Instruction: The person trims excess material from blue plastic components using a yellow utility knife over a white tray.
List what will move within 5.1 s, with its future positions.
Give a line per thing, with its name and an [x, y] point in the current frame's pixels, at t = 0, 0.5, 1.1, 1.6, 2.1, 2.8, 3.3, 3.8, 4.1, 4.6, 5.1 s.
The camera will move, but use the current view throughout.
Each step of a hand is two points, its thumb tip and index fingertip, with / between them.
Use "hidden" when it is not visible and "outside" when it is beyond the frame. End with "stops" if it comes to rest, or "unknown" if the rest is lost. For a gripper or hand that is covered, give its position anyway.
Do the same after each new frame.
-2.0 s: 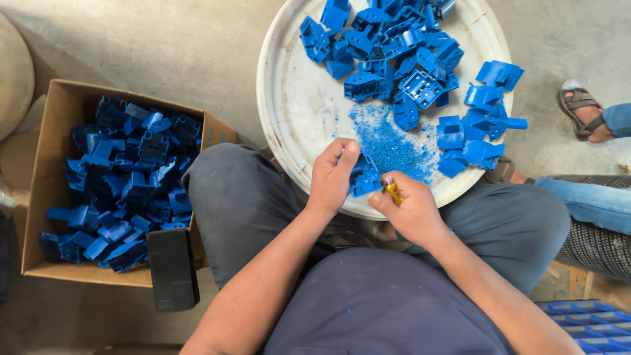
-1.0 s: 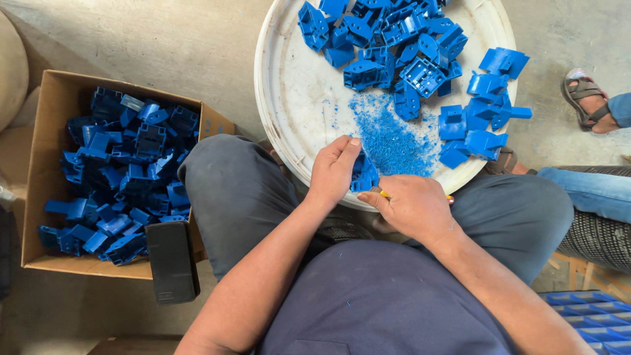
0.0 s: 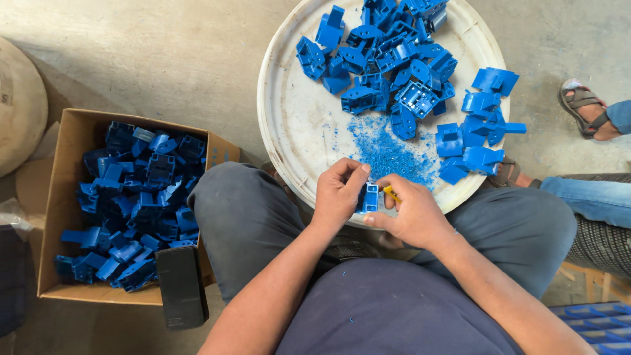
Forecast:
yellow utility knife: [389, 191] [389, 192] [386, 199] [384, 208] [383, 207] [387, 189] [387, 191] [384, 198] [390, 197] [383, 187] [383, 193]
left hand: [366, 168]/[365, 175] [367, 169]/[364, 176] [367, 170]/[363, 176] [364, 168]/[360, 175] [357, 164]/[356, 171] [355, 165]/[366, 183] [359, 165]/[365, 183] [363, 166]/[362, 187] [352, 163]/[356, 184] [356, 166]/[360, 182] [358, 166]/[359, 183]
right hand: [366, 221]/[379, 188] [363, 226]/[383, 193] [359, 224]/[386, 203] [359, 220]/[387, 210] [362, 211]/[386, 214] [364, 205]/[386, 190] [364, 205]/[385, 193] [363, 205]/[387, 205] [368, 198]/[386, 206] [364, 201]/[388, 192] [367, 201]/[387, 199]

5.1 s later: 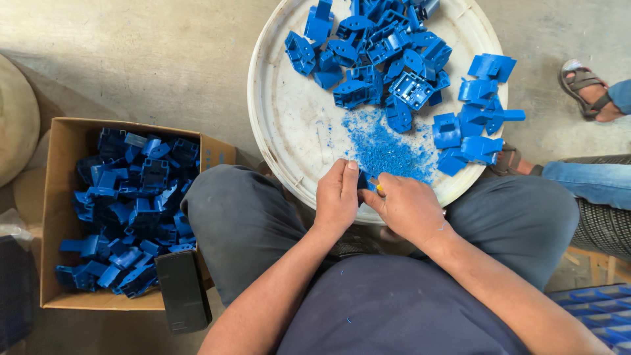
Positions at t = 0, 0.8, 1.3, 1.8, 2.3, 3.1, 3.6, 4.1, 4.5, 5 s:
left hand: [352, 161]/[354, 178] [358, 175]/[354, 169] [360, 175]/[357, 171] [359, 167]/[358, 167] [358, 160]/[361, 176] stops
right hand: [363, 197]/[384, 194] [360, 194]/[386, 194] [361, 191]/[382, 195] [362, 188]/[381, 192] [353, 225]/[377, 186] [351, 222]/[378, 190] [353, 216]/[376, 194] stops

